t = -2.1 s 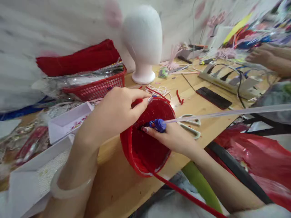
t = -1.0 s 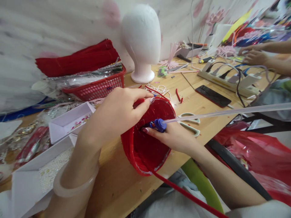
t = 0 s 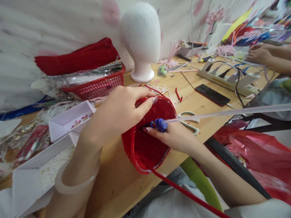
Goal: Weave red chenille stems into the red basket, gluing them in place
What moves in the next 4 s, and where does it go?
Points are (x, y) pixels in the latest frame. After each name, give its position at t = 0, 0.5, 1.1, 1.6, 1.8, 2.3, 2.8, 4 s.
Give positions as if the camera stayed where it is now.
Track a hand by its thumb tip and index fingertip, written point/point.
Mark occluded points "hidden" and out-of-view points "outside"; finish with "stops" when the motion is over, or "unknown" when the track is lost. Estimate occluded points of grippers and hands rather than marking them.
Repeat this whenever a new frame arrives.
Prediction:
blue hot glue gun: (159, 124) (160, 125) (160, 127) (162, 130) (163, 132) (162, 130) (165, 132) (167, 133)
right hand: (146, 128)/(154, 134) (147, 129)/(156, 137) (147, 131)/(154, 136) (149, 135)/(165, 143) (150, 137)/(166, 144) (148, 134)/(165, 142) (151, 137)/(164, 146) (152, 135)/(161, 143)

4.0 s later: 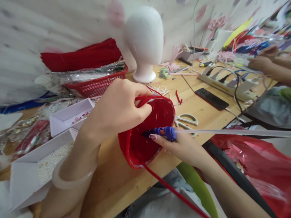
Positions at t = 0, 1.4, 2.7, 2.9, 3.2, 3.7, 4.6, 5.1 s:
blue hot glue gun: (165, 133) (160, 125) (161, 127) (162, 128) (164, 130) (164, 129) (167, 131) (169, 134)
right hand: (151, 134)/(159, 143) (148, 127)/(152, 132) (149, 129)/(154, 134) (150, 130)/(157, 135) (151, 132)/(158, 139) (151, 130)/(157, 135) (154, 134)/(161, 142) (155, 135)/(164, 145)

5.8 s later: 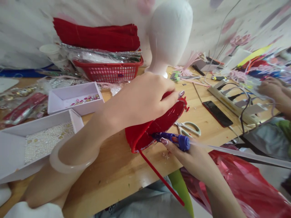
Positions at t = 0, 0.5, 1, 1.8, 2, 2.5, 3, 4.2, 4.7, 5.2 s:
red woven basket: (154, 122) (154, 124) (154, 125) (154, 127) (154, 127) (154, 127) (154, 127) (152, 120) (146, 119) (144, 105)
blue hot glue gun: (176, 140) (173, 140) (175, 141) (176, 141) (174, 140) (178, 144) (181, 147) (217, 145) (205, 115) (204, 118)
red chenille stem: hidden hidden hidden hidden hidden hidden hidden (104, 128) (97, 127) hidden
left hand: (175, 92)/(162, 108) (174, 93)/(163, 108) (176, 92)/(165, 106) (176, 94)/(164, 108) (176, 95)/(165, 109) (177, 94)/(166, 107) (177, 94)/(164, 107) (173, 87)/(171, 94) (161, 86)/(157, 85) unknown
right hand: (163, 139)/(169, 151) (159, 138)/(167, 149) (160, 139)/(169, 152) (160, 139)/(168, 153) (159, 138)/(166, 152) (162, 142)/(169, 155) (165, 147)/(168, 157) (206, 138)/(198, 148) (197, 113)/(193, 118) (271, 177)/(252, 168)

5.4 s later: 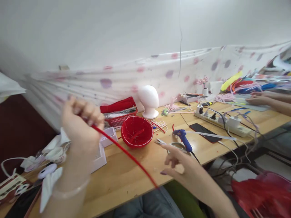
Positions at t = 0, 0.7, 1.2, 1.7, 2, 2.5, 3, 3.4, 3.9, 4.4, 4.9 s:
red woven basket: (137, 132) (137, 132) (137, 132) (137, 139) (138, 140) stops
red chenille stem: (119, 147) (175, 151) (160, 140) (151, 143) (151, 147) (150, 147) (151, 148) (150, 149) (149, 151) (148, 151) (149, 148)
left hand: (80, 96)/(80, 114) (108, 104)/(108, 112) (127, 111)/(130, 112) (136, 119)/(142, 120) (138, 119)/(143, 123) stops
right hand: (164, 168)/(163, 147) (173, 143)/(162, 149) (152, 138)/(153, 139) (146, 142)/(141, 141) (145, 142)/(141, 141) (144, 142)/(140, 141) (143, 143)/(140, 143) (142, 143)/(138, 145) stops

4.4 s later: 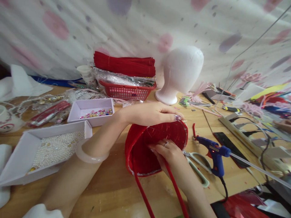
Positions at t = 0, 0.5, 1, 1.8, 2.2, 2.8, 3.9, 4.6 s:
red chenille stem: (167, 165) (172, 163) (170, 163) (169, 163) (174, 170) (174, 176) (173, 187) (171, 186)
left hand: (179, 118)/(183, 121) (179, 118)/(183, 122) (180, 118)/(185, 122) (181, 120)/(186, 126) (181, 120)/(183, 126) (182, 121)/(184, 127) (178, 119)/(184, 130) (177, 107)/(185, 128)
right hand: (154, 149)/(146, 147) (155, 148)/(150, 148) (153, 147)/(149, 149) (151, 149)/(147, 151) (154, 155)/(152, 151) (155, 157)/(151, 160) (161, 172)/(151, 170) (160, 176)/(155, 173)

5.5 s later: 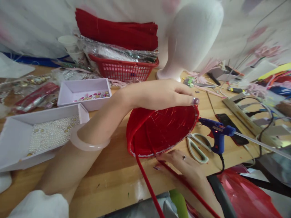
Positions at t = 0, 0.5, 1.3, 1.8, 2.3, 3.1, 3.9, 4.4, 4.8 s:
red chenille stem: (172, 171) (160, 166) (157, 161) stops
left hand: (196, 98)/(195, 106) (194, 99)/(196, 103) (190, 100)/(192, 103) (190, 100)/(191, 104) (189, 100)/(189, 105) (192, 100)/(190, 106) (195, 103)/(194, 111) (192, 103)/(190, 110) (191, 102)/(190, 107)
right hand: (161, 163)/(156, 159) (166, 131)/(157, 129) (156, 121)/(146, 113) (155, 121)/(146, 113) (155, 121)/(145, 114) (156, 120)/(145, 114) (156, 121)/(145, 114) (155, 121)/(143, 116) (155, 123)/(143, 117)

